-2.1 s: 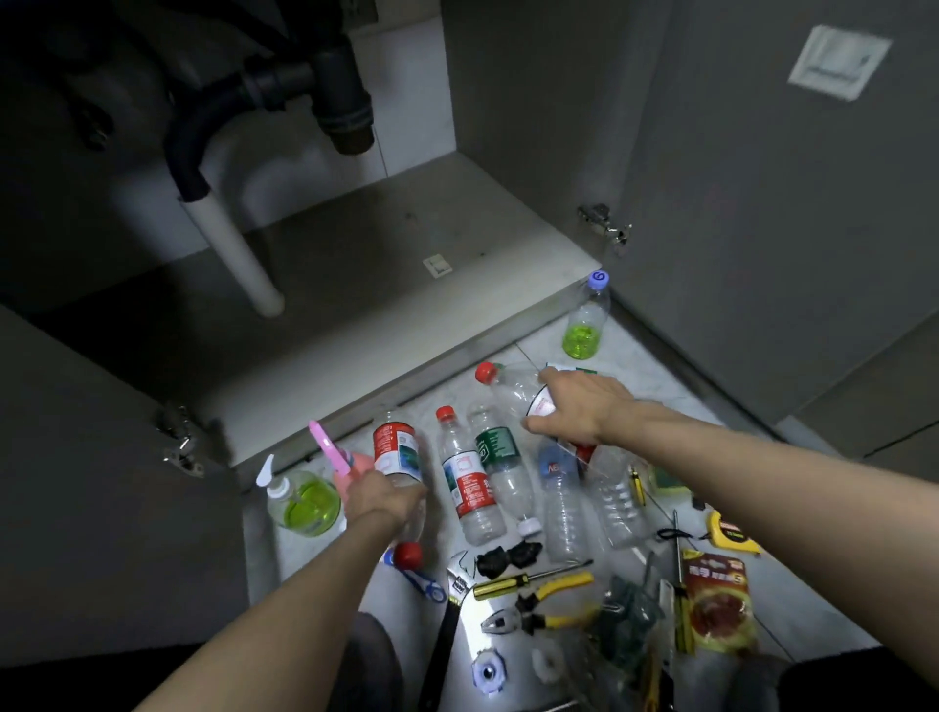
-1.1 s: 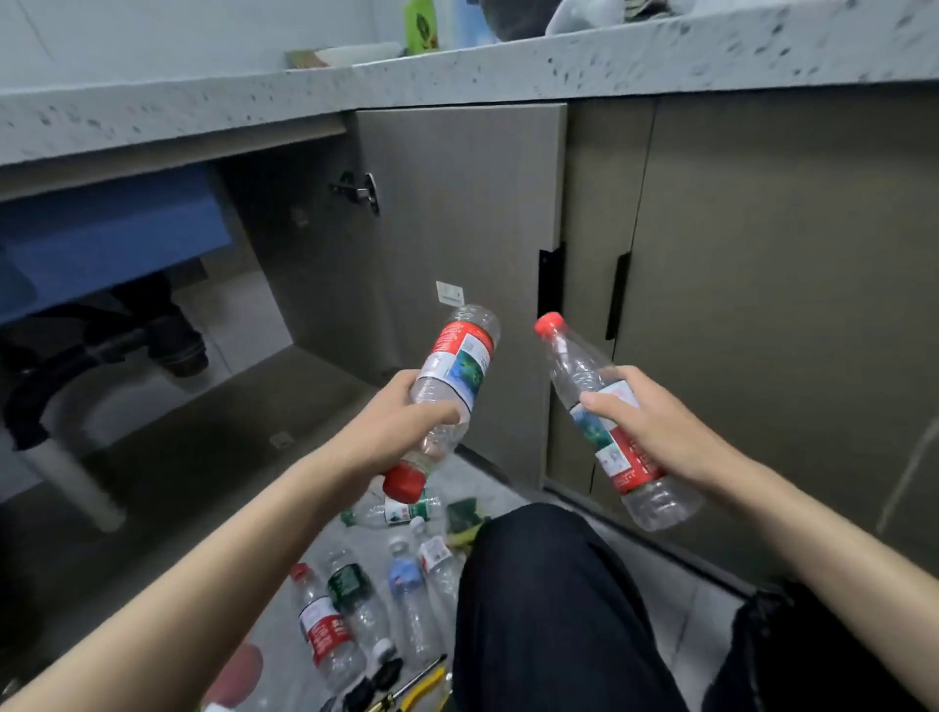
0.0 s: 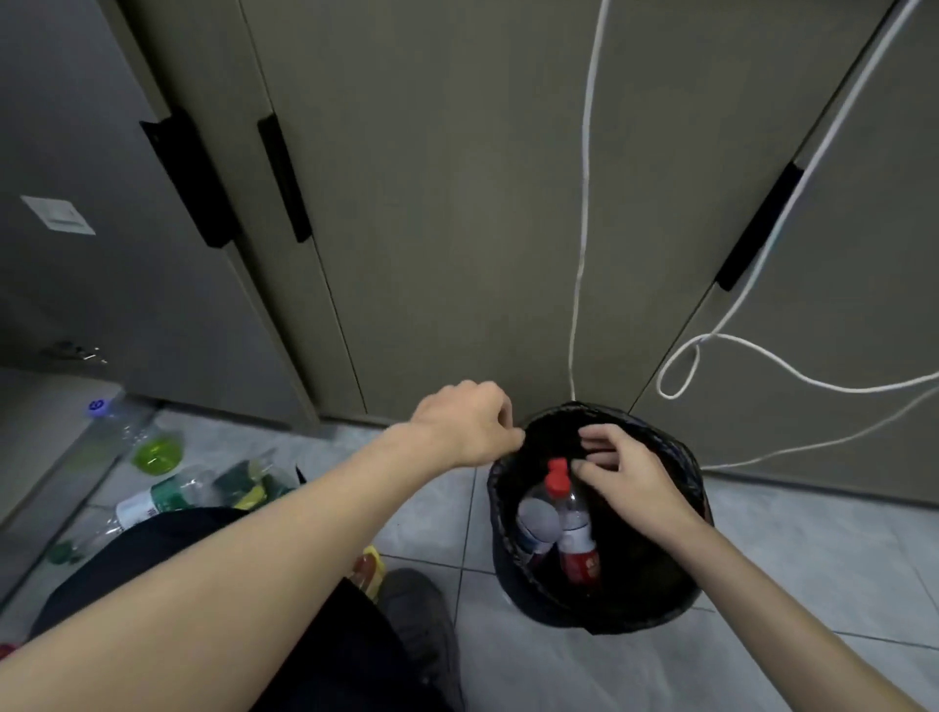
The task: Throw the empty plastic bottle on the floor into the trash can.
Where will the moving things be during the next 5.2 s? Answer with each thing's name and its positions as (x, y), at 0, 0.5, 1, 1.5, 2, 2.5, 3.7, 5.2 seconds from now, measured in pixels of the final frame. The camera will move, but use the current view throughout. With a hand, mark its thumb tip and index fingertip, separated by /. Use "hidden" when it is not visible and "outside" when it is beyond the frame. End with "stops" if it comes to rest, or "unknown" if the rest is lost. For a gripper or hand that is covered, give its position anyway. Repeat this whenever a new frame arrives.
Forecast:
clear bottle with red cap and red-white label: (60, 702) (60, 702) (60, 702) (50, 702) outside outside (543, 485) hidden
clear bottle with blue label: (181, 606) (181, 606) (181, 606) (168, 601) (141, 605) outside (637, 462) hidden
left hand: (525, 434)/(507, 437) (86, 407)/(70, 438) outside (90, 694)/outside (68, 699)/outside outside (541, 494)/(513, 443) (69, 583)/(61, 580)
right hand: (570, 469)/(575, 439) (179, 348)/(177, 358) (118, 604)/(147, 579) (173, 667)/(203, 618) (134, 651)/(189, 590) outside (635, 532)/(659, 471) (181, 488)/(194, 492)

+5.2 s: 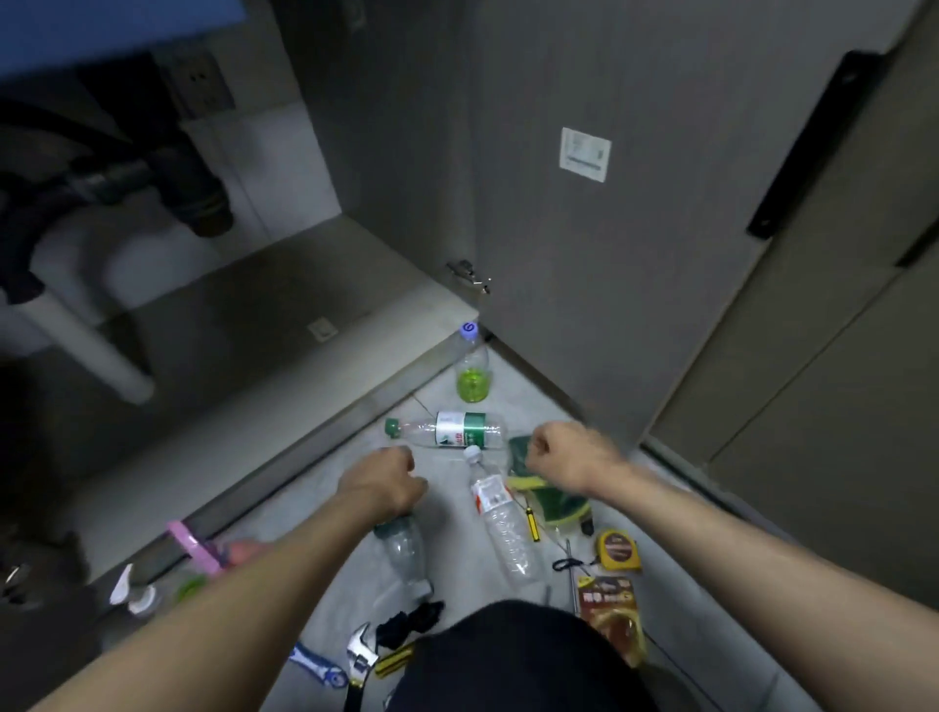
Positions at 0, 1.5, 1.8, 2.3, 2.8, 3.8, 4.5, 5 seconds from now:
clear bottle with dark green label: (401, 546) (552, 372) (869, 573) outside outside stops
clear bottle with white cap and white-red label: (500, 517) (722, 484) outside outside hidden hidden hidden hidden
clear bottle with green cap and green-white label: (449, 430) (449, 430) (449, 430) (449, 430) (449, 430) (443, 429) (459, 532) (444, 539)
left hand: (420, 480)/(410, 469) (555, 399)/(483, 368) (839, 576)/(760, 458) outside outside/(900, 608) (388, 533)/(388, 521) (477, 519)/(448, 519) (470, 528)/(436, 510)
right hand: (532, 456)/(536, 464) (783, 509)/(815, 458) outside outside outside (464, 447)/(463, 413) (534, 572)/(531, 566) (591, 618)/(624, 623)

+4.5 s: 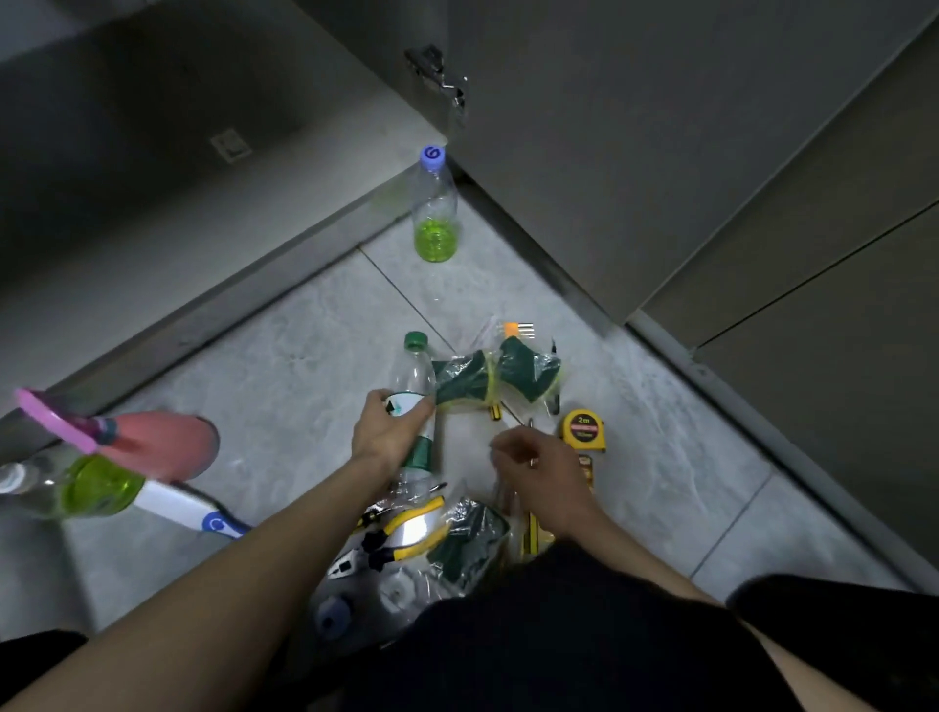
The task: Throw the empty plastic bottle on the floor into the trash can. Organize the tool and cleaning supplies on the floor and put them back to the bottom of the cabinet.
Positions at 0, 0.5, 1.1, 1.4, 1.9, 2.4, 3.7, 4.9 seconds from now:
clear bottle with green cap and green-white label: (412, 408) (396, 416) (435, 316) (730, 286) outside outside hidden hidden
red and yellow battery package: (582, 470) (562, 494) (718, 417) outside outside outside hidden hidden
blue-capped bottle of green liquid: (434, 207) (434, 207) (434, 207) (434, 207) (434, 207) (434, 207) (434, 207) (216, 316)
left hand: (432, 397)/(399, 395) (423, 407)/(385, 385) (475, 307)/(459, 277) (789, 311)/(719, 227) outside outside (185, 312)/(189, 310) outside
right hand: (493, 456)/(491, 449) (548, 496)/(580, 500) (719, 430)/(721, 407) outside outside outside (325, 146)/(351, 144) (193, 257)/(206, 244)

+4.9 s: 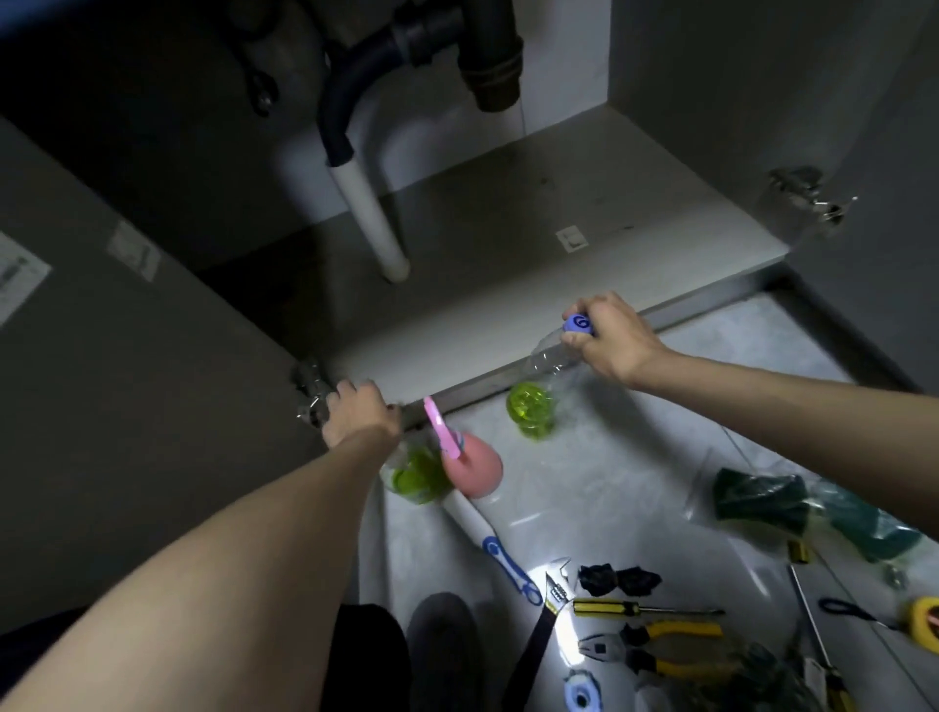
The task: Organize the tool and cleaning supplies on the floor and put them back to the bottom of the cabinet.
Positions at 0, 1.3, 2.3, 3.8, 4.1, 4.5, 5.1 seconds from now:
blue-capped bottle of green liquid: (549, 376) (706, 387) (755, 316) stops
pump bottle of green soap: (411, 468) (603, 410) (697, 339) stops
pink spray bottle: (467, 460) (467, 460) (467, 460) (624, 463) (623, 454) (630, 395) (632, 360)
left hand: (391, 405)/(370, 394) (583, 367)/(578, 365) (708, 285)/(710, 297) (603, 425)/(605, 424) (587, 424)/(603, 389) (511, 468)/(511, 467) (547, 515)/(545, 523)
right hand: (563, 330)/(570, 320) (715, 352)/(722, 339) (784, 277)/(769, 250) (670, 466)/(658, 447) (646, 452)/(648, 433) (641, 349)/(643, 349) (636, 340)/(652, 353)

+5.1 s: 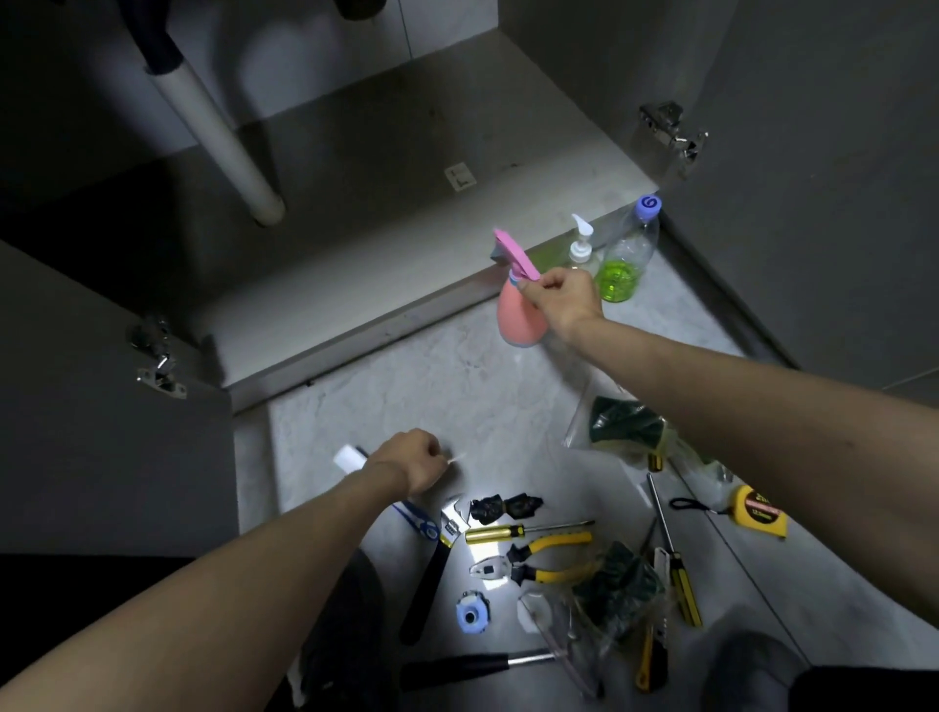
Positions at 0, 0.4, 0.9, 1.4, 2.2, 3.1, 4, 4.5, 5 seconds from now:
green-yellow sponge in clear bag: (625, 426) (619, 427) (616, 421) (564, 423) (522, 401) (513, 400) hidden hidden hidden
green-yellow sponge in clear bag: (707, 480) (707, 480) (707, 480) (707, 480) (707, 480) (714, 426) (510, 389) (459, 346) (462, 348)
green-yellow sponge in clear bag: (616, 590) (616, 590) (628, 594) (496, 472) (460, 436) (456, 415) (433, 410) (418, 383) (414, 377)
left hand: (437, 458)/(436, 466) (544, 529)/(533, 538) (628, 638)/(606, 572) (480, 496)/(499, 451) (460, 476)/(465, 438) (483, 456)/(478, 409) (440, 449)/(440, 397) (416, 409)/(423, 373) (417, 425)/(412, 393)
right hand: (515, 279)/(530, 292) (594, 408)/(607, 383) (629, 447)/(632, 404) (557, 442)/(582, 395) (534, 436)/(530, 402) (627, 425)/(634, 380) (492, 407)/(522, 376) (446, 370)/(474, 324) (466, 362)/(480, 339)

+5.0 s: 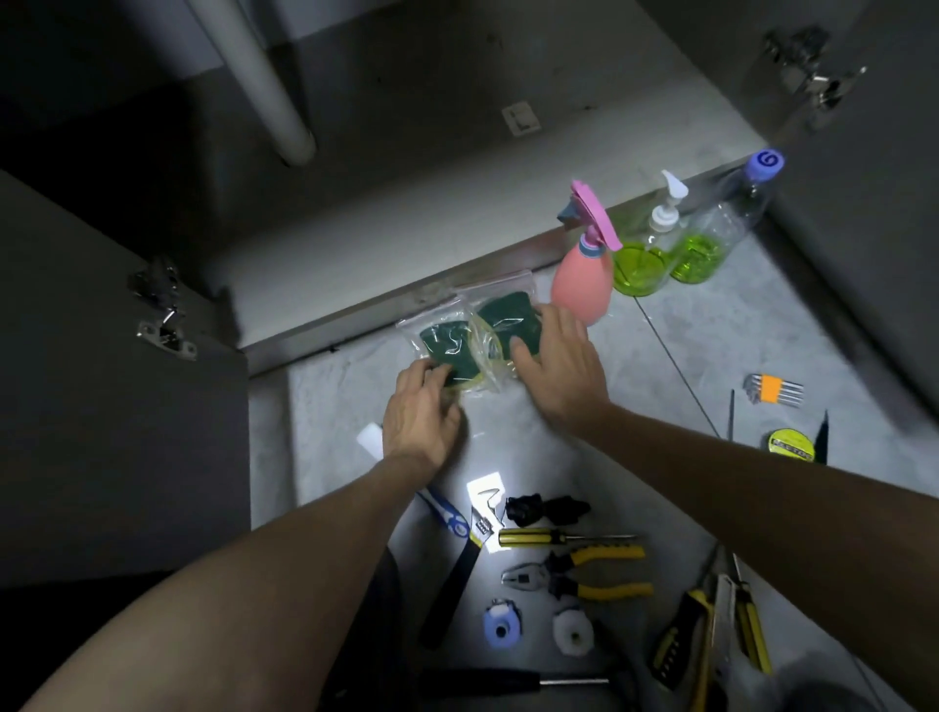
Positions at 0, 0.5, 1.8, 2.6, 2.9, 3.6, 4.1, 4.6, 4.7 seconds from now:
claw hammer with black handle: (536, 681) (536, 681) (558, 697) (585, 435) (596, 415) (604, 426) (605, 427) (577, 471) (570, 478)
yellow-handled pliers: (569, 575) (561, 574) (663, 629) (753, 442) (690, 434) (638, 413) (635, 412) (599, 460) (590, 466)
adjustable wrench with black handle: (459, 570) (466, 541) (459, 525) (459, 525) (459, 525) (464, 511) (466, 547) (460, 567) (462, 567)
yellow and black striped screwdriver: (559, 537) (559, 537) (559, 537) (559, 537) (559, 537) (579, 547) (589, 606) (581, 610) (581, 610)
small black plastic fittings: (546, 509) (546, 509) (546, 509) (546, 509) (546, 509) (594, 547) (627, 622) (620, 672) (620, 672)
left hand: (452, 407)/(448, 370) (473, 560)/(454, 577) outside (596, 478)/(584, 488) (615, 446)/(603, 465) (563, 570)/(560, 515) (571, 619)/(574, 564) (459, 629)/(461, 601) (463, 622)/(464, 598)
right hand: (515, 340)/(533, 314) (603, 553)/(606, 533) (700, 711)/(713, 637) (722, 485)/(761, 511) (676, 478)/(719, 476) (628, 463)/(668, 428) (602, 478)/(640, 411) (585, 541)/(608, 473) (585, 548)/(602, 479)

